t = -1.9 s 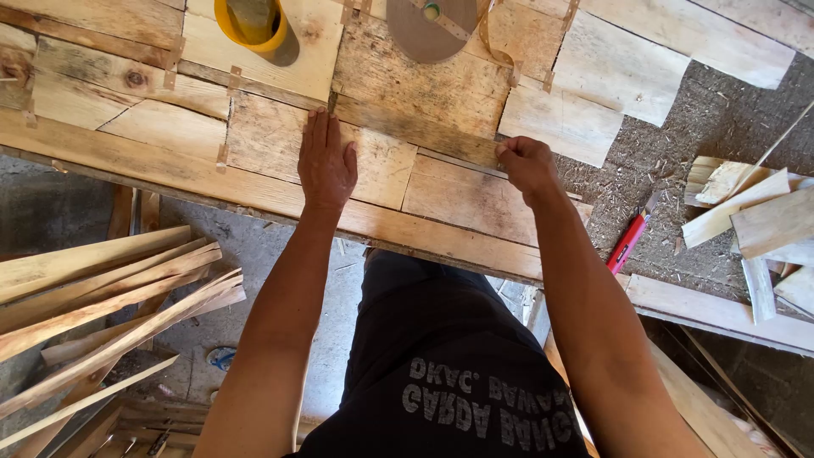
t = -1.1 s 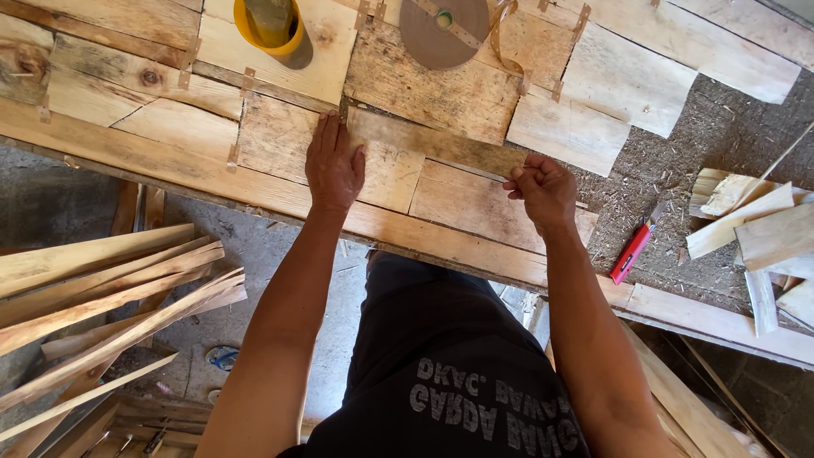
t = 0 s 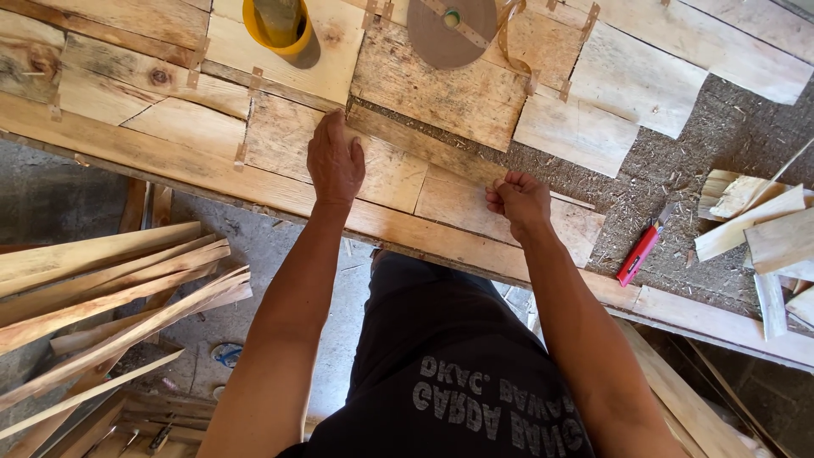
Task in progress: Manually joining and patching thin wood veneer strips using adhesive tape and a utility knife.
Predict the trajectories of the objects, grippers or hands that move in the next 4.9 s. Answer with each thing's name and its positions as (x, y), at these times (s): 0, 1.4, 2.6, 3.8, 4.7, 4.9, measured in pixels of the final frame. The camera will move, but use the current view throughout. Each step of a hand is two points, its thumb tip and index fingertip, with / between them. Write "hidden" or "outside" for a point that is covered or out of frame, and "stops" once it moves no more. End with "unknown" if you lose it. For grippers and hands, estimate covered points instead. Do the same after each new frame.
dark narrow veneer strip: (426, 145) (426, 133) (427, 133) (446, 132) (460, 133) (453, 136)
red utility knife: (642, 247) (642, 247) (642, 247) (642, 247) (672, 238) (654, 213)
left hand: (357, 139)/(339, 110) (356, 143)/(352, 121) (360, 145)/(377, 111) (456, 144)/(407, 100) (462, 145)/(402, 114) (456, 146)/(398, 116)
right hand: (497, 179)/(502, 180) (500, 157)/(508, 162) (497, 158)/(505, 163) (507, 159)/(517, 138) (656, 242)/(676, 241) (652, 218)/(653, 207)

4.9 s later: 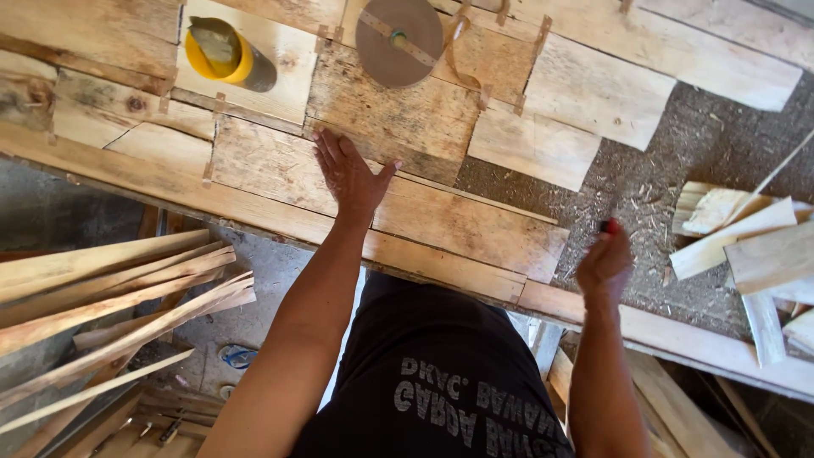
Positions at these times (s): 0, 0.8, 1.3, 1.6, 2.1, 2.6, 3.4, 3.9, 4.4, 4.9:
red utility knife: (610, 232) (361, 144) (357, 143) (362, 143) (370, 146) (381, 147) (393, 158) (404, 159) (410, 159) (423, 162)
left hand: (399, 163)/(338, 134) (382, 163)/(336, 136) (377, 158)/(335, 135) (383, 161)/(335, 134) (390, 165)/(338, 135) stops
right hand: (607, 237)/(611, 225) (376, 155)/(363, 139) (373, 157)/(366, 143) (384, 158)/(371, 139) (396, 165)/(377, 141) (408, 164)/(391, 147) (417, 169)/(397, 152) (434, 169)/(406, 152) (437, 171)/(411, 152) (451, 176)/(424, 158)

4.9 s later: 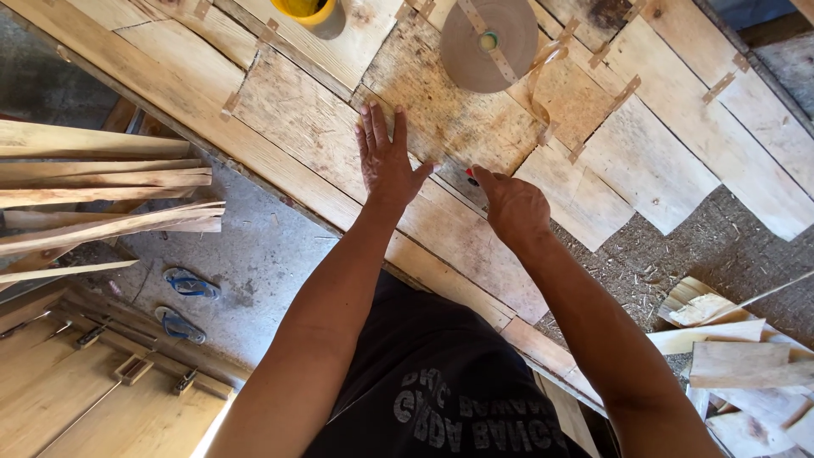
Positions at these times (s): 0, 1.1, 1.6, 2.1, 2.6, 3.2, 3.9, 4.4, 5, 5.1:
red utility knife: (472, 174) (497, 196) (507, 205) (538, 227) (489, 182) (525, 121) (457, 66) (679, 254) (682, 383) (691, 397)
thin veneer offcut: hidden hidden hidden hidden hidden (454, 129) (576, 160) (660, 182) (745, 364) (750, 380)
right hand: (496, 198)/(475, 170) (525, 218)/(500, 191) (532, 226)/(509, 201) (563, 244)/(539, 222) (482, 200)/(493, 186) (503, 127)/(510, 131) (455, 67)/(451, 79) (661, 224)/(676, 235) (682, 357)/(688, 366) (702, 374)/(706, 381)

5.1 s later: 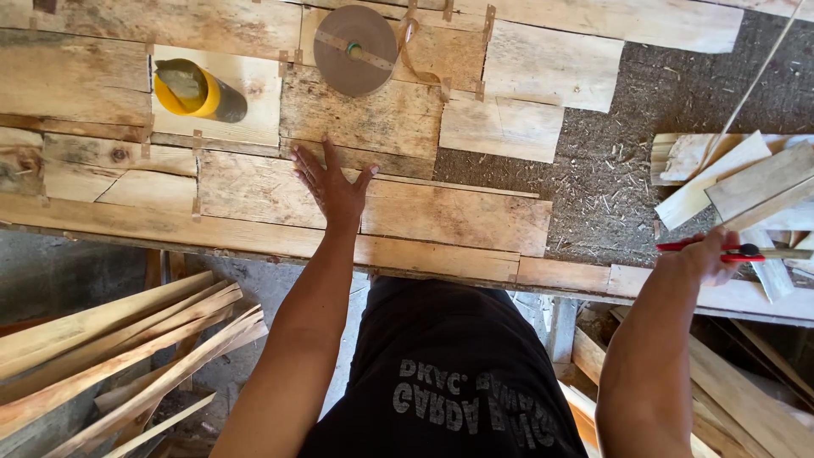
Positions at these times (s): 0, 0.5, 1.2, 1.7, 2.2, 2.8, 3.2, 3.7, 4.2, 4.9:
red utility knife: (725, 252) (620, 197) (511, 207) (569, 243) (547, 259) (522, 200) (472, 142) (454, 132) (461, 148) (451, 148)
strip of brown paper tape: (429, 78) (429, 78) (429, 78) (429, 78) (412, 77) (399, 73) (386, 103) (411, 127) (409, 122) (409, 132)
left hand: (377, 167)/(324, 136) (373, 167)/(302, 148) (316, 193)/(277, 177) (293, 191)/(275, 177) (432, 89)/(426, 103) (418, 81)/(414, 83) (398, 116)/(394, 111) (404, 151)/(413, 130) (410, 140)/(411, 128) (416, 151)/(416, 128)
right hand: (722, 226)/(729, 230) (595, 188)/(604, 184) (488, 210)/(496, 205) (550, 237)/(556, 242) (534, 262)/(537, 268) (517, 204)/(534, 187) (479, 147)/(477, 123) (462, 137)/(460, 124) (468, 152)/(464, 139) (466, 149)/(454, 140)

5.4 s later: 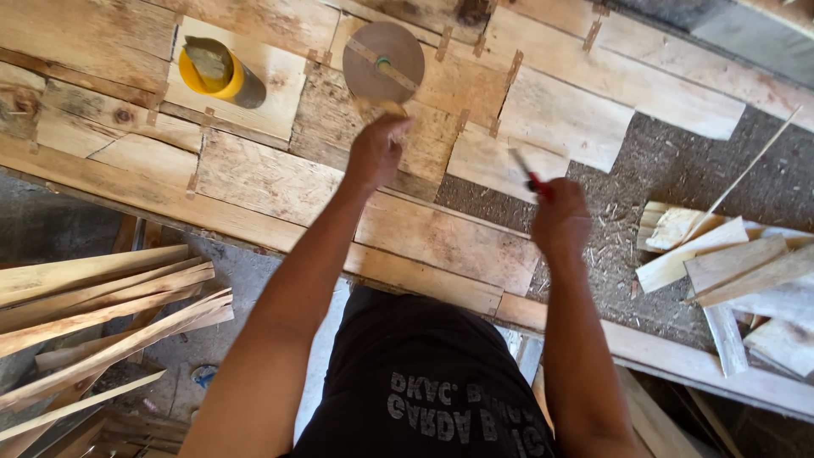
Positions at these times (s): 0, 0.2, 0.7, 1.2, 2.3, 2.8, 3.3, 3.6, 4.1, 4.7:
red utility knife: (539, 187) (612, 222) (624, 226) (614, 255) stops
strip of brown paper tape: (392, 109) (396, 110) (370, 142) (368, 222) (110, 164) (132, 152) (90, 144) (67, 135) (75, 119) (121, 79)
left hand: (397, 145)/(412, 117) (405, 122)/(407, 78) (377, 149)/(357, 115) (367, 229)/(368, 199) (127, 151)/(141, 159) (118, 131)/(130, 135) (81, 131)/(106, 124) (102, 137)/(101, 120) (84, 114)/(39, 80) (161, 87)/(111, 72)
right hand: (543, 194)/(549, 189) (604, 229)/(614, 228) (605, 230)/(621, 227) (388, 218)/(374, 220) (147, 160)/(154, 166) (181, 136)/(186, 149) (157, 136)/(155, 132) (122, 135)/(115, 115) (149, 125)/(160, 130) (159, 89)/(162, 79)

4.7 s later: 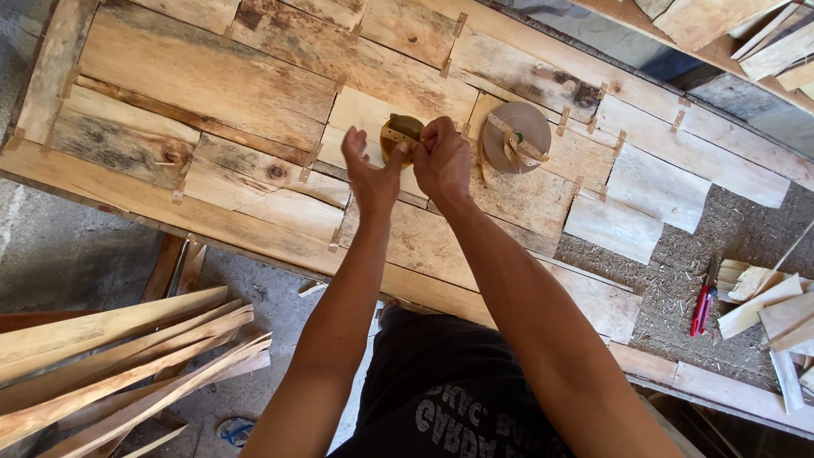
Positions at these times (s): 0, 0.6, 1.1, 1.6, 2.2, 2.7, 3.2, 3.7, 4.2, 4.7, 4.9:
strip of brown paper tape: (399, 137) (419, 145) (397, 133) (423, 146) (411, 149) (402, 148) (377, 149) (431, 213) (444, 212) (441, 201) (441, 200)
left hand: (405, 143)/(351, 127) (402, 134)/(362, 138) (407, 140)/(363, 139) (400, 133)/(366, 139) (398, 150)/(389, 134) (397, 142)/(389, 119) (372, 152)/(351, 136) (421, 222)/(405, 214) (438, 222)/(422, 219) (435, 213)/(420, 214) (436, 210)/(422, 212)
right hand: (418, 147)/(427, 139) (430, 150)/(441, 141) (410, 142)/(428, 134) (433, 152)/(444, 136) (428, 144)/(435, 122) (405, 151)/(415, 115) (411, 143)/(422, 116) (444, 197)/(441, 204) (453, 200)/(456, 199) (445, 190)/(449, 187) (446, 189)/(450, 187)

